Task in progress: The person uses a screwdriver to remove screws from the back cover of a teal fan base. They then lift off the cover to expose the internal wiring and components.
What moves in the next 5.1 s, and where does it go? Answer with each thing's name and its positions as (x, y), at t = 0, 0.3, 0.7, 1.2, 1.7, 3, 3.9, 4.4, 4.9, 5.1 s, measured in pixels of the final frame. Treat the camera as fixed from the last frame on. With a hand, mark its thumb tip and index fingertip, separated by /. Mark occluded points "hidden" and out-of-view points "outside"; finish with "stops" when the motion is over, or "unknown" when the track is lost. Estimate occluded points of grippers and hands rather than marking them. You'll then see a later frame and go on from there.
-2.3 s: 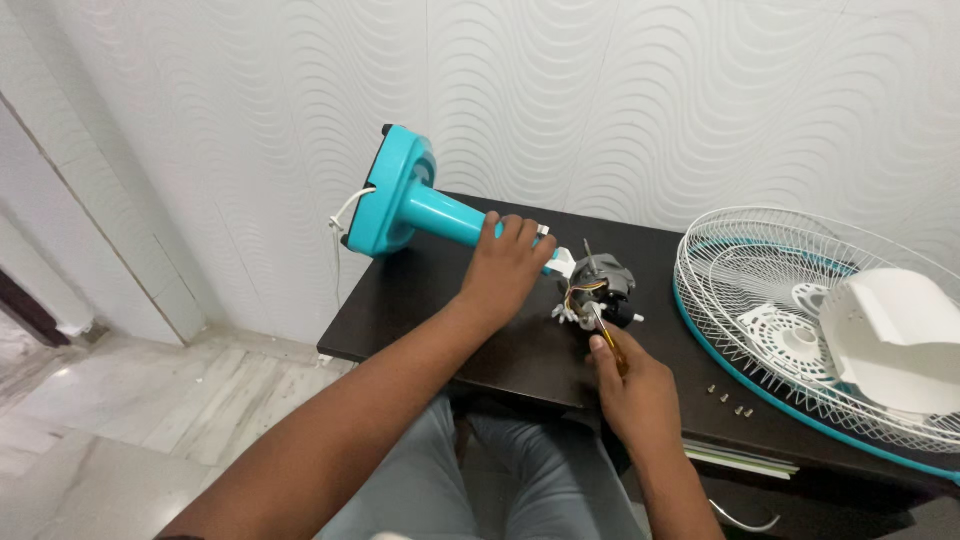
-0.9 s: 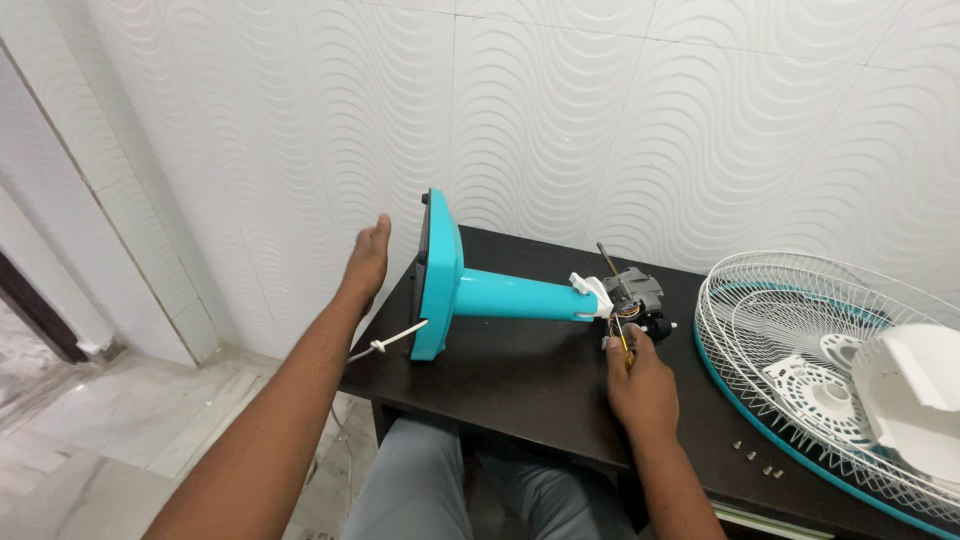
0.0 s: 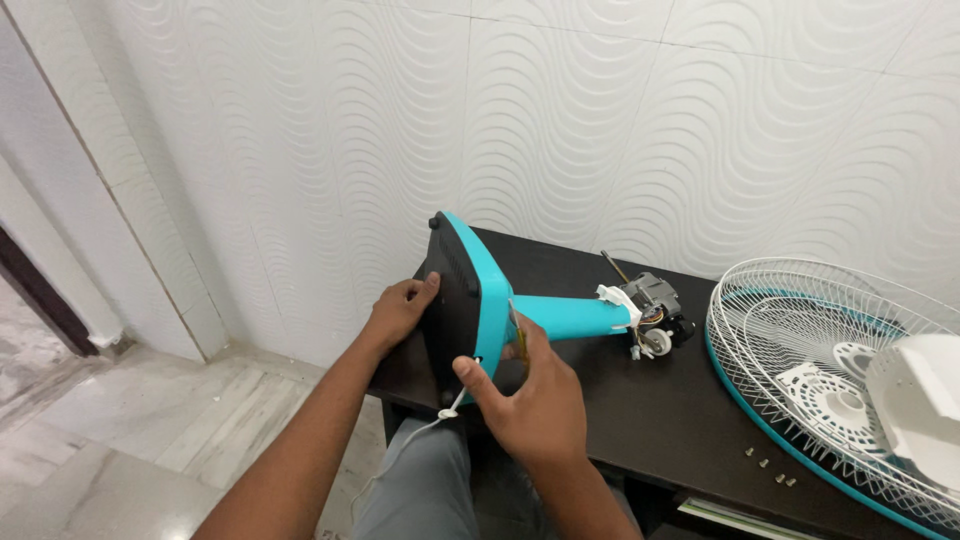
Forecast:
teal fan base with stand and motor: (468, 307) (477, 318) (506, 316) (541, 309) (575, 324) (546, 319) (554, 311) stops
yellow-handled screwdriver: (519, 337) (535, 356) (586, 388) (626, 390) (637, 385) (608, 389) (620, 426) (624, 415) (619, 422) (617, 422)
left hand: (434, 278)/(427, 298) (441, 287)/(433, 300) (468, 283)/(431, 276) (528, 289)/(494, 227) (581, 294)/(548, 211) (497, 369)/(499, 338) (531, 366)/(512, 326) (539, 364)/(518, 331) (540, 363)/(521, 323) (538, 363)/(519, 323)
right hand: (462, 365)/(514, 316) (482, 376)/(520, 345) (548, 385)/(570, 357) (585, 384)/(605, 376) (650, 395)/(624, 384) (608, 382)/(616, 384) (642, 443)/(638, 447) (639, 434)/(636, 435) (626, 440)/(624, 435) (628, 436)/(619, 438)

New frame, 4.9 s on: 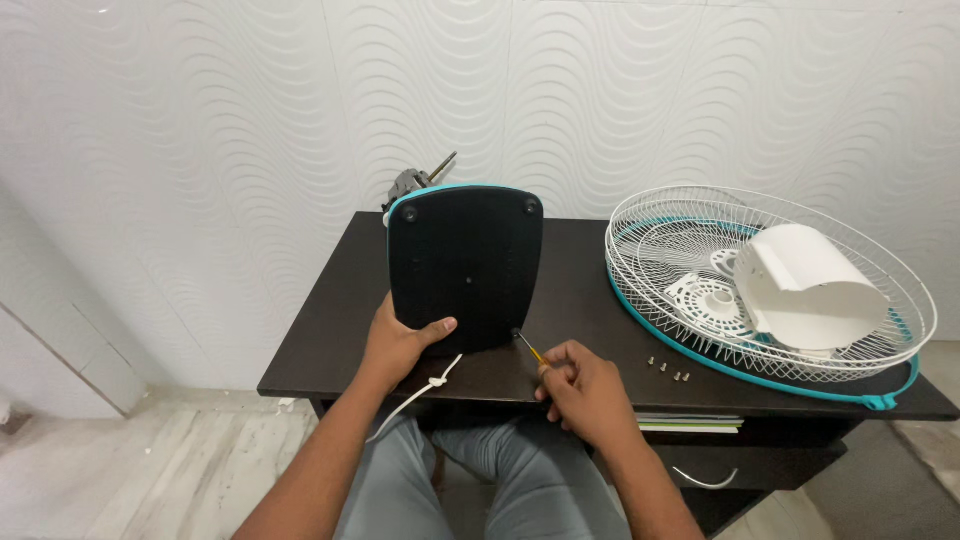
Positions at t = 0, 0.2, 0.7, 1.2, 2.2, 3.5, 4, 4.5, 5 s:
right hand: (545, 370)/(544, 366) (545, 366)/(540, 370) (545, 358)/(536, 373) (542, 358)/(529, 365) (540, 348)/(546, 363) (529, 360)/(536, 348) (536, 355)/(544, 349) (538, 353)/(545, 367) (541, 350)/(543, 363)

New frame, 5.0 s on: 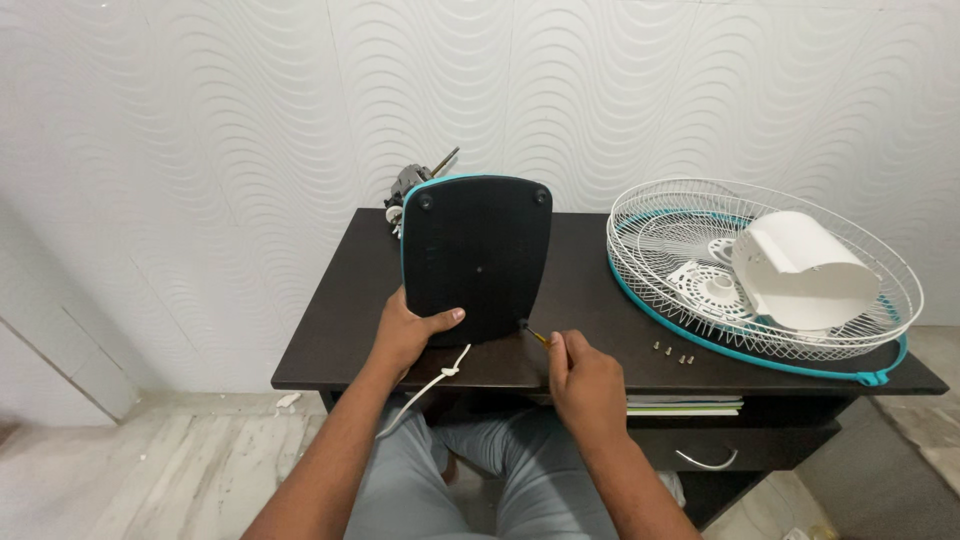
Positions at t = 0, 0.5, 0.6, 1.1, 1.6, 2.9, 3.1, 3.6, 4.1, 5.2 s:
right hand: (553, 338)/(554, 352) (538, 355)/(557, 347) (548, 343)/(556, 348) (553, 342)/(556, 347) (547, 345)/(553, 350) (539, 341)/(541, 345) (544, 341)/(551, 351) (548, 344)/(550, 358) (548, 341)/(549, 358) (534, 349)/(544, 345)

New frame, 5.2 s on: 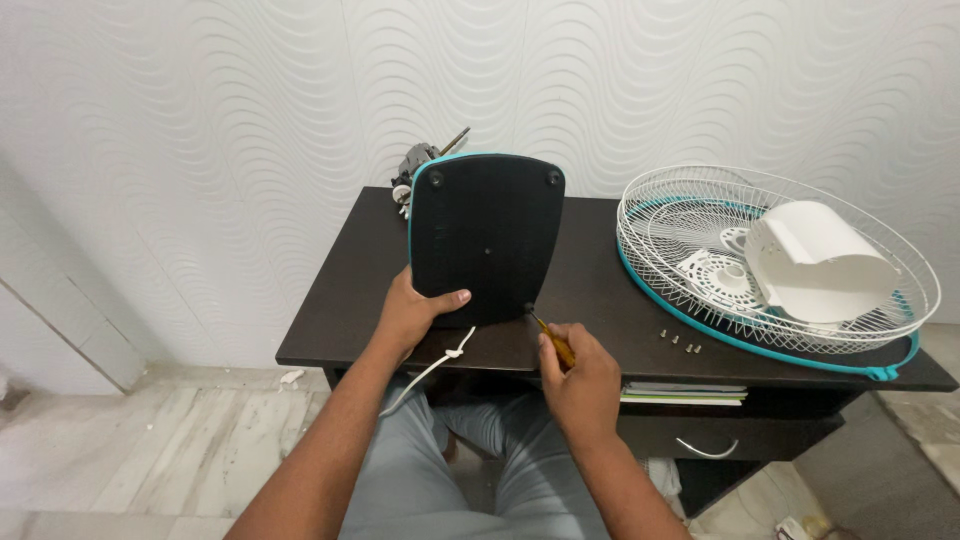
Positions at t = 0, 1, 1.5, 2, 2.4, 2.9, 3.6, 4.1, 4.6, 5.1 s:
yellow-handled screwdriver: (555, 341) (556, 345) (557, 344) (557, 343) (558, 340) (584, 320) (543, 301) (548, 302) (575, 308) (709, 330)
right hand: (543, 335)/(553, 332) (548, 348)/(542, 334) (549, 342)/(548, 330) (550, 338)/(552, 332) (554, 333)/(556, 332) (589, 332)/(597, 306) (524, 306)/(545, 315) (530, 316)/(554, 327) (567, 319)/(570, 317) (691, 318)/(699, 306)

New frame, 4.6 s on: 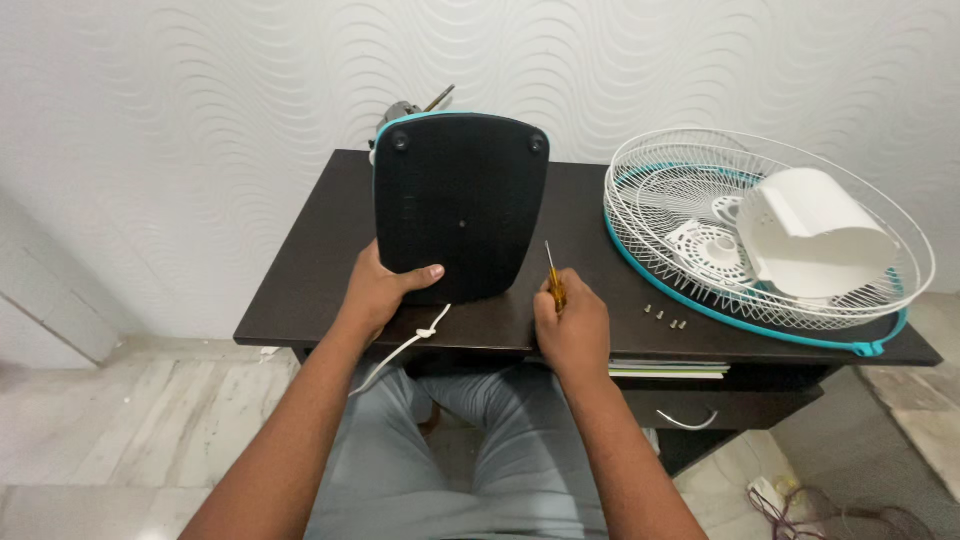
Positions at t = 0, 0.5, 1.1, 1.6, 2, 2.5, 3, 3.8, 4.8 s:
yellow-handled screwdriver: (555, 282) (695, 308) (737, 324) (729, 321) (661, 309) (445, 322) (438, 322) (429, 318) (423, 317)
black rubber foot with screw: hidden hidden hidden (709, 321) (700, 320) (687, 319) stops
left hand: (443, 272)/(422, 240) (449, 268)/(428, 237) (444, 268)/(426, 234) (445, 269)/(426, 241) (443, 266)/(427, 241) (433, 251)/(426, 236) stops
right hand: (547, 293)/(550, 292) (676, 294)/(686, 282) (720, 320)/(727, 315) (710, 318)/(725, 310) (676, 319)/(661, 306) (443, 332)/(447, 309) (434, 331)/(442, 316) (428, 324)/(438, 321) (441, 322)/(429, 341)

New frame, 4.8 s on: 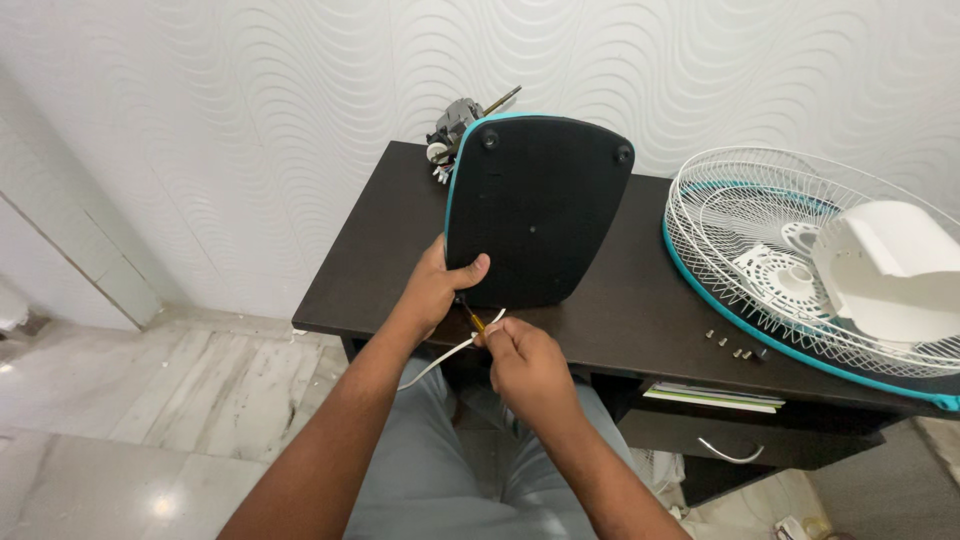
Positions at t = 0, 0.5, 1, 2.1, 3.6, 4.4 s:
yellow-handled screwdriver: (477, 324) (483, 344) (487, 347) (474, 327) (474, 339) (485, 338)
right hand: (496, 331)/(480, 349) (494, 329)/(470, 347) (492, 323)/(473, 340) (474, 346)/(480, 334) (464, 349)/(470, 334) (470, 335)/(482, 323)

